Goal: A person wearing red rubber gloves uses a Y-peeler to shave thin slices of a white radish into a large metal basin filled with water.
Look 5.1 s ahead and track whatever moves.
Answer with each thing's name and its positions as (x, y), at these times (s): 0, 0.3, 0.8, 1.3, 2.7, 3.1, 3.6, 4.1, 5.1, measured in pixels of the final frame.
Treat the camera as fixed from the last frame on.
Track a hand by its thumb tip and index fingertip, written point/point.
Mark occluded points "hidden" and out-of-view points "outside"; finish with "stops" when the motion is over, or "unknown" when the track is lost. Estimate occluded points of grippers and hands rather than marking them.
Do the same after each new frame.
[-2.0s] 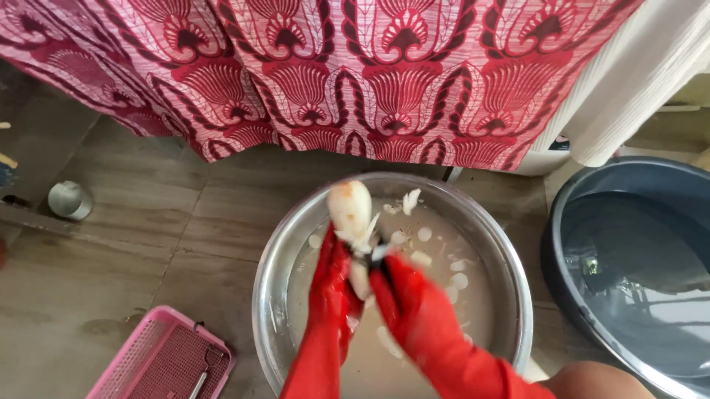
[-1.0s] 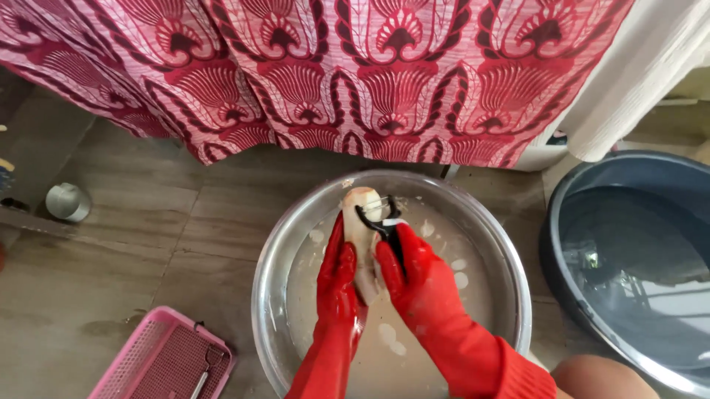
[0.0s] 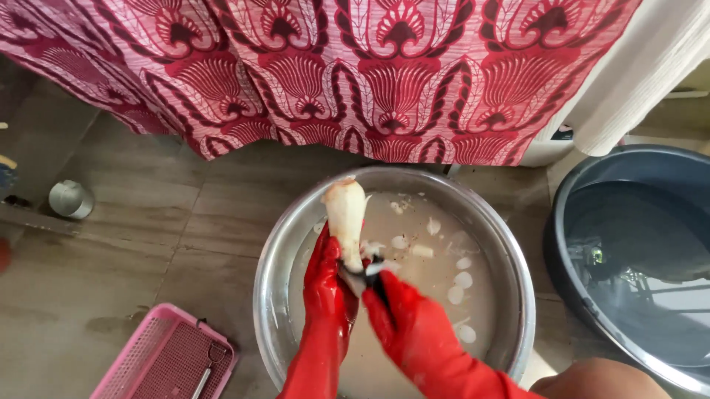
white radish: (347, 229) (343, 224) (367, 241) (367, 238) (372, 238) (373, 235) (345, 223) (360, 224) (356, 236)
black Y-peeler: (372, 277) (369, 280) (403, 232) (397, 246) (395, 229) (396, 224) (378, 272) (387, 242) (405, 225)
left hand: (339, 240)/(340, 215) (333, 240)/(339, 214) (369, 256)/(367, 223) (382, 253)/(356, 215) (384, 266)/(367, 214) (394, 284)/(360, 211) (378, 273)/(347, 210) (377, 278)/(369, 216) (383, 273)/(363, 254)
right hand: (373, 294)/(382, 292) (374, 298)/(377, 290) (402, 254)/(404, 254) (392, 277)/(397, 282) (395, 259)/(401, 259) (393, 257)/(401, 253) (383, 289)/(386, 275) (385, 274)/(391, 263) (411, 243)/(400, 250)

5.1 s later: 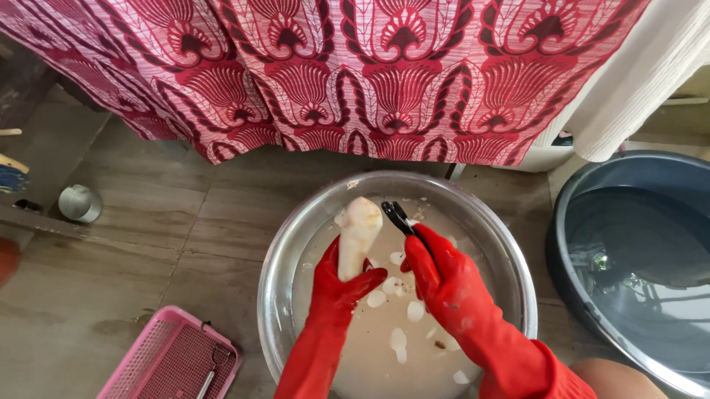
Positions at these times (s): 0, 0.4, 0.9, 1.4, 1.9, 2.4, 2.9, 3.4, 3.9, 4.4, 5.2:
white radish: (357, 237) (351, 226) (353, 232) (376, 231) (368, 225) (352, 223) (349, 226) (363, 228) stops
black Y-peeler: (405, 226) (377, 263) (392, 250) (403, 223) (393, 230) (377, 268) (377, 281) (391, 249) (383, 261) (390, 246) (389, 246)
left hand: (384, 274)/(365, 256) (370, 245)/(363, 223) (374, 252)/(368, 251) (366, 263)/(367, 215) (354, 223)/(374, 215) (347, 217)/(363, 233) (344, 235)/(352, 229) (354, 220)/(371, 228) (375, 257)/(367, 230) (373, 257)/(376, 235) (385, 261)/(374, 244)
right hand: (411, 243)/(401, 251) (379, 284)/(384, 275) (390, 275)/(394, 273) (393, 250)/(403, 250) (382, 257)/(393, 262) (375, 287)/(386, 288) (378, 298)/(390, 296) (385, 274)/(392, 282) (383, 280)/(388, 278) (383, 273)/(387, 274) (383, 279)/(392, 277)

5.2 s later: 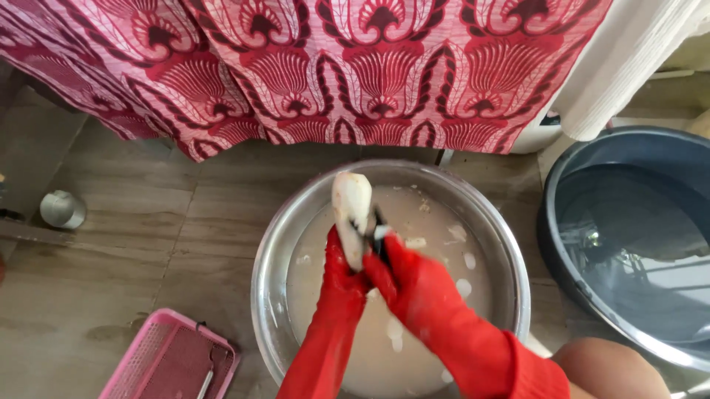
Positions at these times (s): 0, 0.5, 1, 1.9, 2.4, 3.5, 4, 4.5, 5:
white radish: (352, 218) (349, 222) (364, 225) (358, 218) (362, 217) (357, 213) (399, 238) (360, 228) (347, 218)
black Y-peeler: (376, 237) (387, 231) (405, 215) (393, 223) (382, 243) (379, 246) (428, 186) (384, 218) (379, 225)
left hand: (374, 252)/(363, 236) (370, 267)/(355, 235) (376, 254)/(354, 233) (363, 253)/(343, 235) (365, 250)/(347, 236) (347, 236)/(358, 250) (411, 276)/(394, 235) (387, 271)/(382, 241) (369, 250)/(369, 239)
right hand: (371, 272)/(381, 268) (385, 257)/(381, 253) (402, 237)/(404, 247) (378, 248)/(389, 247) (367, 262)/(384, 258) (364, 270)/(379, 267) (403, 211)/(402, 201) (391, 243)/(388, 223) (375, 255)/(385, 217)

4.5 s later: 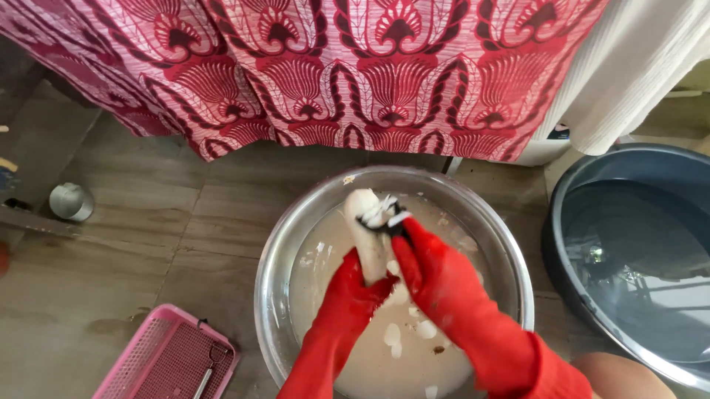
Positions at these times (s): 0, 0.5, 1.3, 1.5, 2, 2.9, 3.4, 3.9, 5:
white radish: (368, 234) (356, 223) (355, 217) (351, 219) (349, 216) (336, 216) (336, 240) (321, 246) (336, 264)
black Y-peeler: (393, 225) (387, 232) (379, 247) (378, 249) (381, 244) (374, 262) (381, 256) (390, 266) (380, 268)
left hand: (394, 278)/(389, 248) (376, 256)/(376, 245) (354, 239)/(364, 225) (350, 242)/(359, 222) (366, 252)/(362, 230) (370, 263)/(348, 226) (355, 258)/(348, 240) (308, 275)/(315, 252) (315, 258)/(320, 266)
right hand: (399, 250)/(396, 230) (383, 261)/(393, 224) (377, 274)/(383, 243) (373, 274)/(383, 249) (375, 273)/(380, 246) (374, 289)/(377, 273) (390, 280)/(385, 247) (398, 288)/(399, 257) (390, 293)/(398, 280)

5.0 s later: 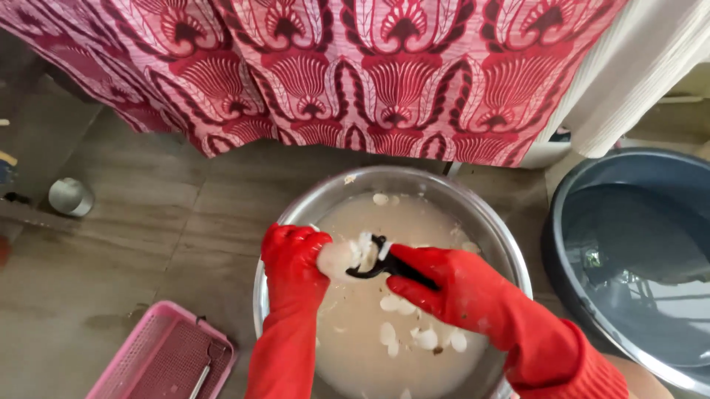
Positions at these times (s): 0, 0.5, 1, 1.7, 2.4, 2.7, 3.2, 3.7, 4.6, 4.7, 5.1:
white radish: (338, 258) (321, 242) (322, 239) (326, 237) (323, 240) (346, 243) (366, 249) (377, 243) (372, 232) (366, 225) (368, 219)
black Y-peeler: (383, 262) (385, 270) (383, 264) (378, 257) (396, 234) (396, 252) (393, 215) (402, 222) (398, 238) (381, 264) (386, 252)
left hand: (317, 251)/(323, 259) (308, 253)/(313, 235) (297, 251)/(303, 230) (311, 253)/(318, 242) (369, 271)/(361, 231) (356, 253)/(325, 212) (388, 288)/(383, 254) (386, 281)/(379, 242) (370, 269)/(353, 230) (365, 267)/(347, 227) (365, 265)/(347, 224)
right hand: (392, 287)/(400, 274) (391, 287)/(386, 263) (387, 289)/(392, 272) (383, 285)/(393, 256) (397, 253)/(388, 248) (398, 242)/(373, 261) (396, 228)/(388, 236) (397, 243)/(394, 238) (383, 255)/(395, 265) (373, 274)/(389, 277) (374, 268)/(389, 277)

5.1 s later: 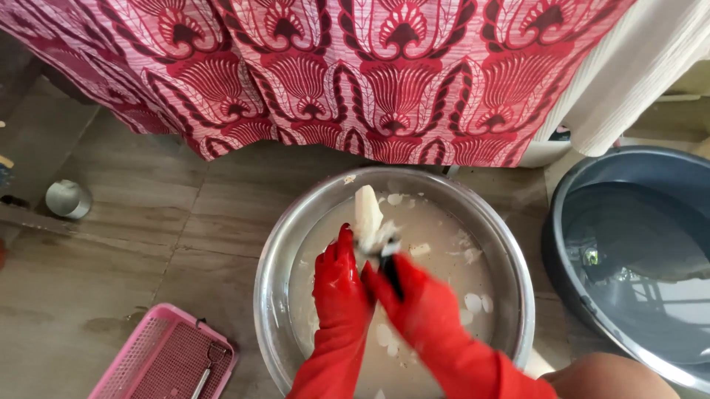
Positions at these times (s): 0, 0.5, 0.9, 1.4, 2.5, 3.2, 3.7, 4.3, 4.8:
white radish: (367, 224) (376, 237) (395, 261) (373, 246) (374, 255) (362, 236) (364, 243) (373, 242) (370, 256)
black Y-peeler: (385, 258) (404, 228) (419, 218) (402, 230) (396, 235) (384, 266) (384, 260) (398, 235) (393, 248)
left hand: (365, 270)/(346, 229) (377, 266)/(380, 245) (391, 287)/(386, 255) (389, 285)/(378, 268) (388, 262)/(383, 260) (376, 296)/(375, 240) (353, 260)/(360, 237) (389, 299)/(380, 230) (388, 288)/(381, 238)
right hand: (373, 274)/(389, 283) (390, 247)/(400, 236) (393, 247)/(396, 245) (393, 259)/(407, 236) (385, 261)/(399, 260) (383, 285)/(393, 276) (380, 283)/(391, 286) (391, 259)/(389, 251) (392, 271)/(399, 268)

